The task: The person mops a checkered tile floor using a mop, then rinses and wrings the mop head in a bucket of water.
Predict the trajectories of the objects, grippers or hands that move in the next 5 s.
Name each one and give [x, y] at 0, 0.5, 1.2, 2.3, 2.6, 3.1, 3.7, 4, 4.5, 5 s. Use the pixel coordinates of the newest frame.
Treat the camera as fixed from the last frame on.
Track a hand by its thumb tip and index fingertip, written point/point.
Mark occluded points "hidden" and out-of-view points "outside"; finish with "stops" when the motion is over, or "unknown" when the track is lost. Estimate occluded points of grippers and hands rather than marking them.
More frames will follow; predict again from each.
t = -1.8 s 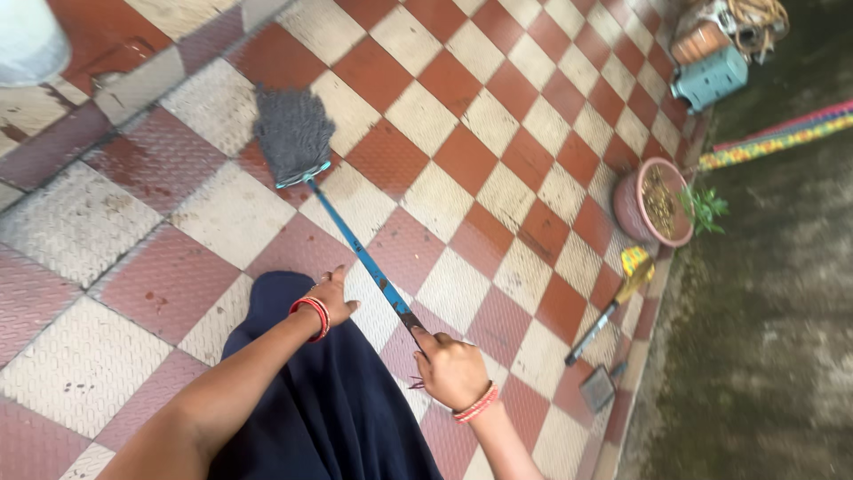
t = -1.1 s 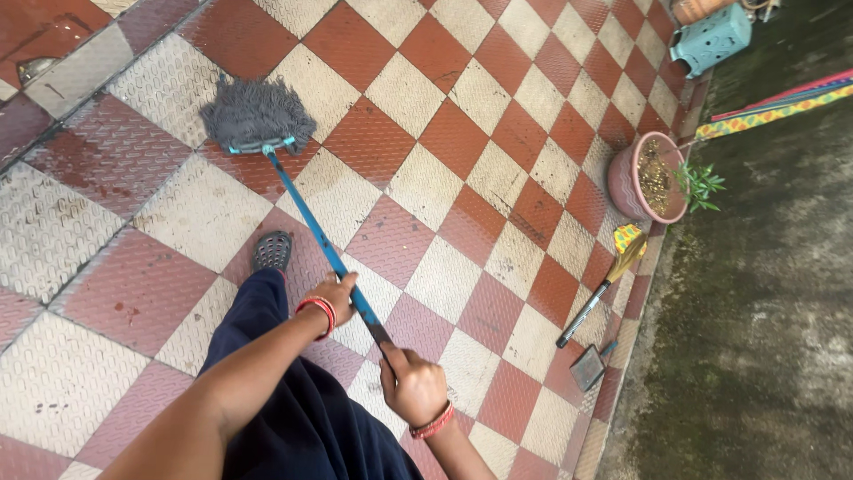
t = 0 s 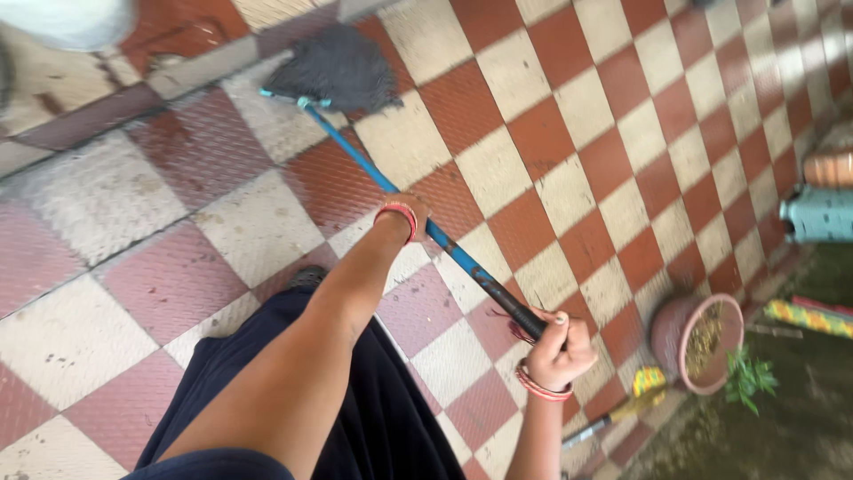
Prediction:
mop with blue handle and grey string head: [363, 163] [113, 343] [173, 286] [396, 224] [256, 350] [220, 378] [487, 167] [569, 225] [514, 315] [240, 369]
left hand: [418, 229]/[417, 220] [245, 317]/[230, 308] [273, 258]/[261, 249] [430, 251]/[429, 242] [346, 313]/[324, 308] [290, 317]/[272, 301] [477, 213]/[483, 181] [519, 270]/[523, 256] [518, 343]/[519, 326] [327, 336]/[321, 319]
right hand: [565, 315]/[548, 329] [344, 352]/[341, 354] [383, 291]/[389, 317] [607, 342]/[582, 356] [486, 362]/[472, 379] [386, 316]/[396, 338] [625, 290]/[611, 313] [646, 373]/[624, 384] outside [489, 340]/[470, 353]

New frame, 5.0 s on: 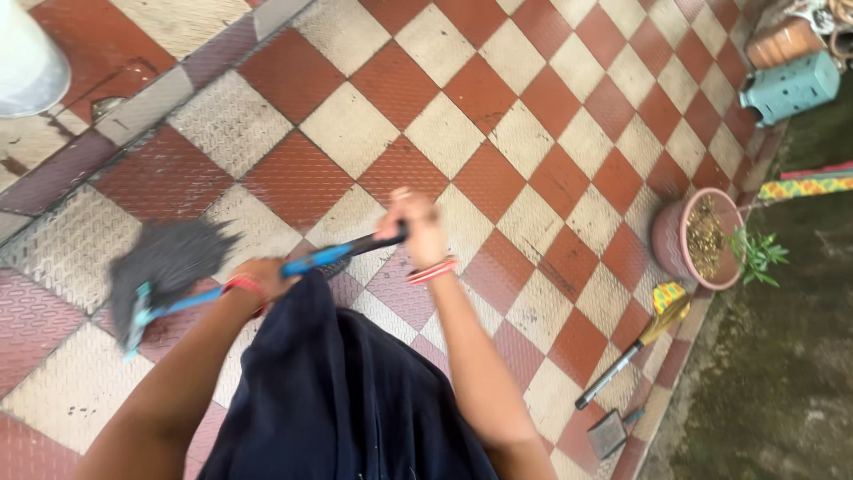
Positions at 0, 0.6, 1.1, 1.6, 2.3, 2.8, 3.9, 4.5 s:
mop with blue handle and grey string head: [207, 296] [266, 202] [454, 138] [485, 266] [221, 317] outside [385, 463] outside
left hand: [297, 279]/[289, 269] [331, 219]/[319, 203] [454, 209]/[463, 199] [478, 319]/[485, 312] [318, 306]/[315, 299] [83, 415]/[71, 409] [421, 461]/[425, 447] [267, 473]/[260, 460]
right hand: [407, 198]/[398, 218] [425, 142]/[435, 162] [568, 229]/[557, 244] [608, 401]/[586, 410] [463, 263]/[450, 271] [80, 397]/[93, 419] outside outside

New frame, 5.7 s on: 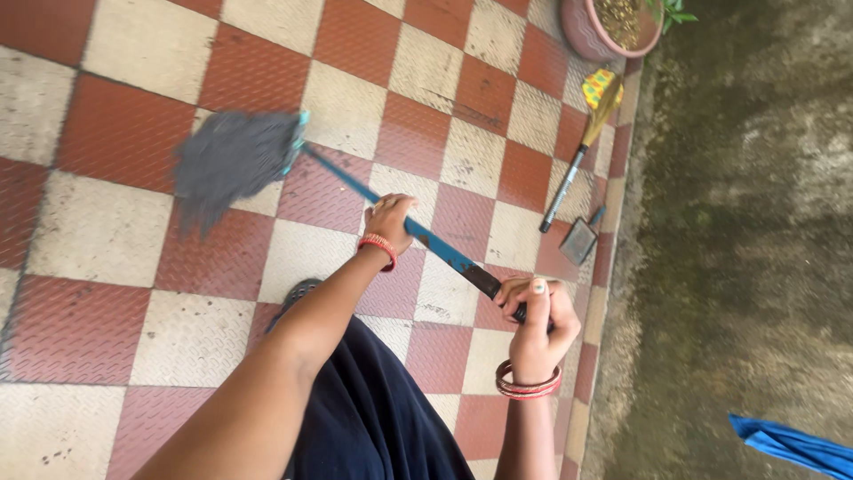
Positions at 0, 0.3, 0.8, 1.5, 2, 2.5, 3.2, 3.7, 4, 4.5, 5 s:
mop with blue handle and grey string head: [355, 184] [405, 193] [285, 331] outside [339, 277] [482, 268] [308, 367] outside [264, 425] [458, 241] [558, 247]
left hand: [412, 229]/[415, 205] [441, 237]/[440, 227] [363, 290]/[354, 280] [256, 387]/[241, 382] [378, 277]/[387, 259] [474, 290]/[477, 284] [371, 323]/[363, 305] [269, 406]/[252, 400] [316, 359]/[308, 341] [459, 270]/[476, 254] [531, 284]/[535, 281]
right hand: [542, 282]/[522, 299] [572, 294]/[543, 306] [523, 302]/[498, 311] [299, 375]/[304, 383] [531, 330]/[521, 347] [605, 395]/[585, 403] [542, 333]/[511, 342] [343, 384]/[344, 397] [418, 336]/[414, 348] [639, 319]/[621, 330] [688, 364]/[664, 368]

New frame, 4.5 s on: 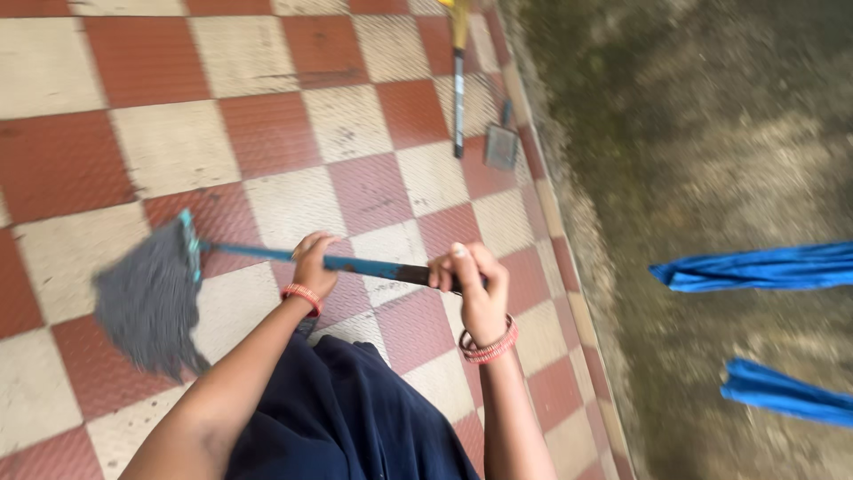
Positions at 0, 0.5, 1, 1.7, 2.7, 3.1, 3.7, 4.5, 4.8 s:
mop with blue handle and grey string head: [272, 253] [391, 199] [336, 315] outside [503, 183] [474, 255] outside [471, 245] [556, 222]
left hand: [334, 264]/[340, 241] [416, 238]/[418, 232] [386, 286]/[374, 280] [309, 421]/[291, 411] [506, 227]/[509, 218] [491, 260]/[483, 250] [373, 415]/[358, 419] [476, 272]/[485, 251] [545, 265]/[551, 257]
right hand: [460, 249]/[450, 269] [528, 269]/[509, 285] [543, 295]/[518, 304] [373, 382]/[374, 395] [657, 244]/[640, 257] [682, 265]/[652, 270] [466, 368]/[463, 379] [648, 278]/[636, 288] [690, 321]/[676, 328]

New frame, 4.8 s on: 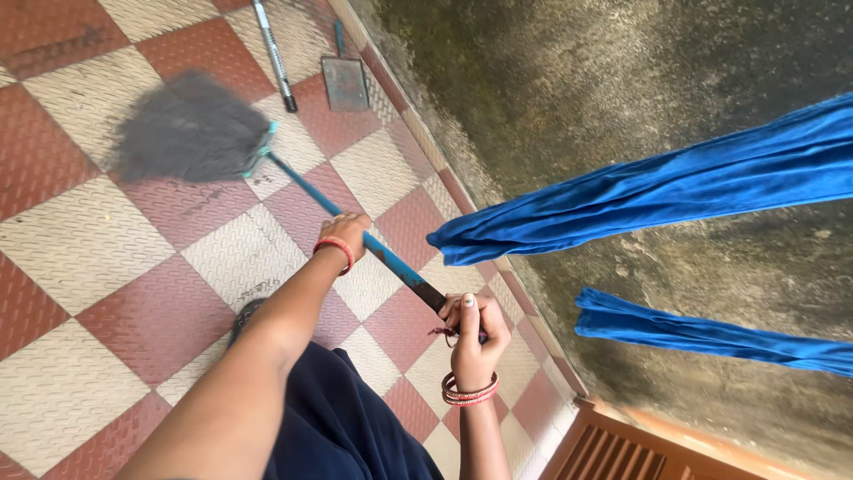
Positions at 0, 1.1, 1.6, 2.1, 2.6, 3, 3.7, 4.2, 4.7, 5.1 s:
mop with blue handle and grey string head: [320, 199] outside [91, 421] [374, 261] [474, 338] [422, 367] outside outside outside outside
left hand: [360, 240]/[365, 228] [164, 405]/[145, 410] [190, 353]/[173, 336] [387, 302]/[397, 282] [468, 362]/[465, 358] [466, 379]/[462, 362] outside outside outside outside
right hand: [470, 298]/[457, 311] [207, 346]/[198, 360] [252, 316]/[254, 320] [516, 381]/[505, 390] outside [675, 464]/[640, 443] outside outside outside outside

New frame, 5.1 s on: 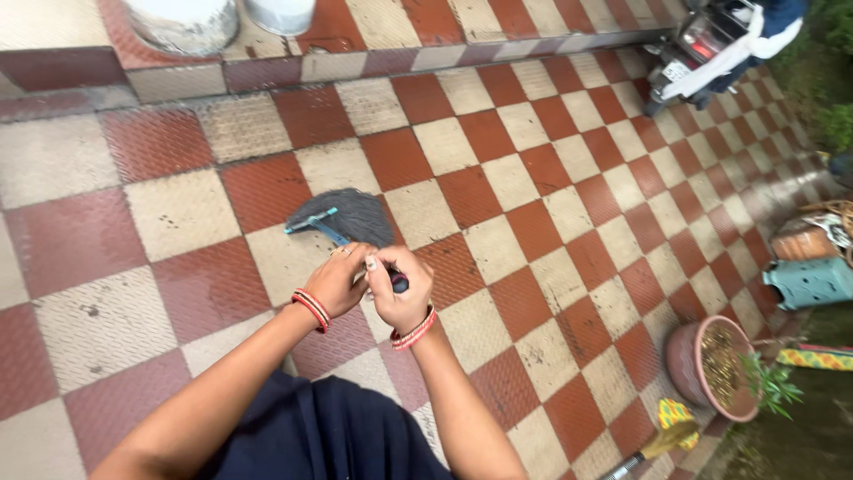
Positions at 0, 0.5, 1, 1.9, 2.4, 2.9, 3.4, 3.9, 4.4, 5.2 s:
mop with blue handle and grey string head: [335, 237] [283, 146] [294, 85] outside outside outside outside outside outside outside
left hand: [371, 277]/[372, 257] [305, 192]/[303, 157] [256, 147]/[257, 136] [240, 39]/[241, 39] outside outside outside outside outside outside
right hand: [373, 259]/[374, 262] [290, 97]/[299, 104] [337, 16]/[343, 24] outside outside outside outside outside outside outside

